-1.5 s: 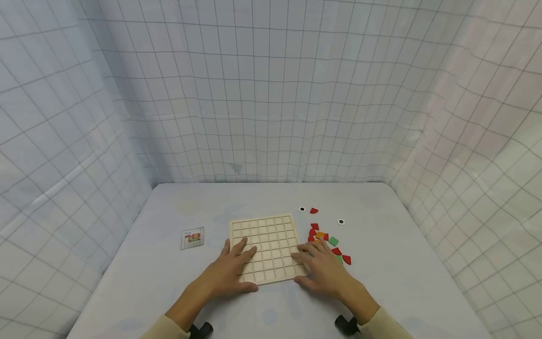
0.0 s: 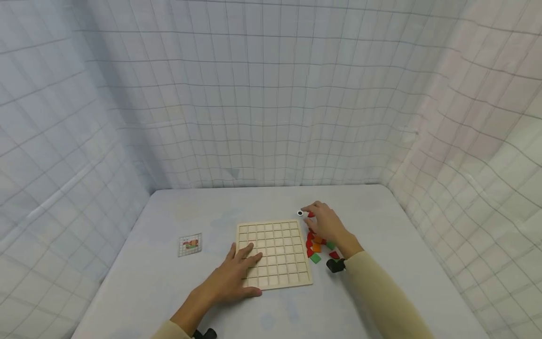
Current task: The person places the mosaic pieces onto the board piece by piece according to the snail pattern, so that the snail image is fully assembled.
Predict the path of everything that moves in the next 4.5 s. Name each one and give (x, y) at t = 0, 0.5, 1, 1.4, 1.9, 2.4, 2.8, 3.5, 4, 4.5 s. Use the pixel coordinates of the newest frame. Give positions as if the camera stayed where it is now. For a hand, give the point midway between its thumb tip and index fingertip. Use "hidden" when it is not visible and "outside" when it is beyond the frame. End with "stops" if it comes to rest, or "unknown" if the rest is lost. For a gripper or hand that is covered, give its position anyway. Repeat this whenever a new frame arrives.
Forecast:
round eye piece: (300, 213) (300, 213) (299, 213) (299, 214) (295, 215) (286, 220) (274, 226) (256, 235) (253, 236) (251, 236)
right hand: (294, 215) (292, 213) (291, 214) (290, 214) (286, 215) (276, 222) (265, 228) (246, 237) (243, 236) (242, 236)

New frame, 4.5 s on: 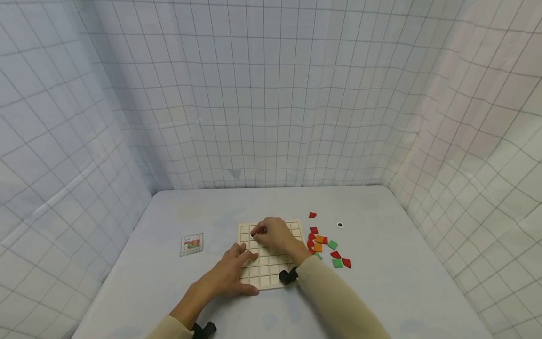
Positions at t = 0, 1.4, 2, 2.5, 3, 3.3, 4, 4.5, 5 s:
round eye piece: (340, 225) (340, 225) (340, 225) (340, 224) (339, 225) (338, 224) (327, 225) (318, 224) (299, 225)
right hand: (244, 236) (298, 220) (325, 223) (329, 226) (329, 227) (328, 227) (317, 227) (307, 225) (289, 227)

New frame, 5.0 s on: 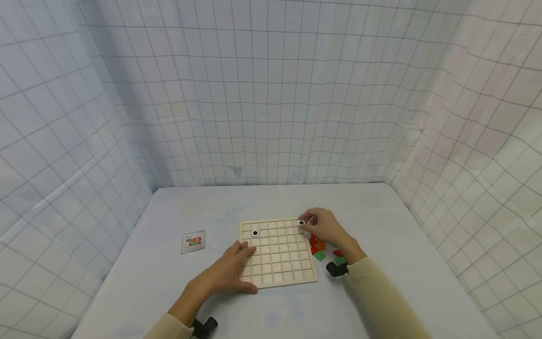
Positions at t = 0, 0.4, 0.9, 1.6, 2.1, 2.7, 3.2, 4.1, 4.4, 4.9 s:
round eye piece: (302, 223) (287, 226) (272, 230) (267, 231) stops
right hand: (291, 225) (277, 228) (262, 233) (258, 232) (253, 232) (254, 232) (271, 222) (305, 212) stops

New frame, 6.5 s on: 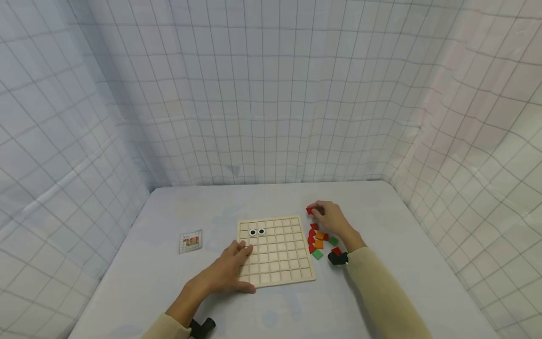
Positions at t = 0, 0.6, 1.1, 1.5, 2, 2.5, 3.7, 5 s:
red quarter-circle piece: (309, 211) (305, 214) (295, 217) (287, 220) (276, 229) (266, 234) (253, 242) (253, 241)
right hand: (301, 210) (297, 212) (287, 215) (280, 219) (268, 226) (258, 231) (245, 238) (251, 240)

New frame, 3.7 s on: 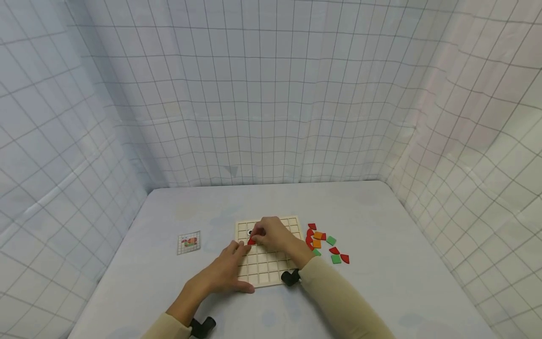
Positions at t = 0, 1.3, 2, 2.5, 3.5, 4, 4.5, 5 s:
right hand: (243, 238) (249, 240) (279, 229) (298, 223) (300, 227) (299, 226) (298, 224) (295, 224)

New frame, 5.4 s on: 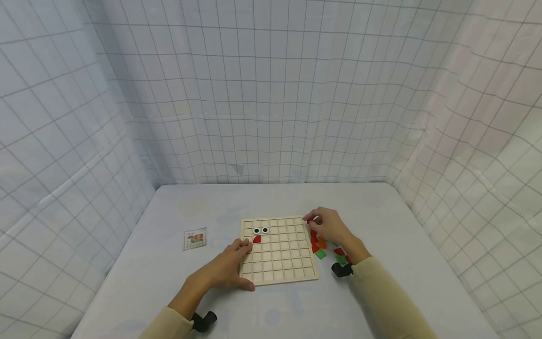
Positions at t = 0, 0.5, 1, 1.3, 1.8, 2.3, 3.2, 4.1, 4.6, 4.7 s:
red quarter-circle piece: (309, 221) (300, 223) (289, 225) (284, 228) (273, 235) (266, 238) stops
right hand: (297, 223) (289, 222) (278, 225) (273, 228) (262, 234) (256, 236) (256, 239) (264, 238) (288, 235) (293, 235)

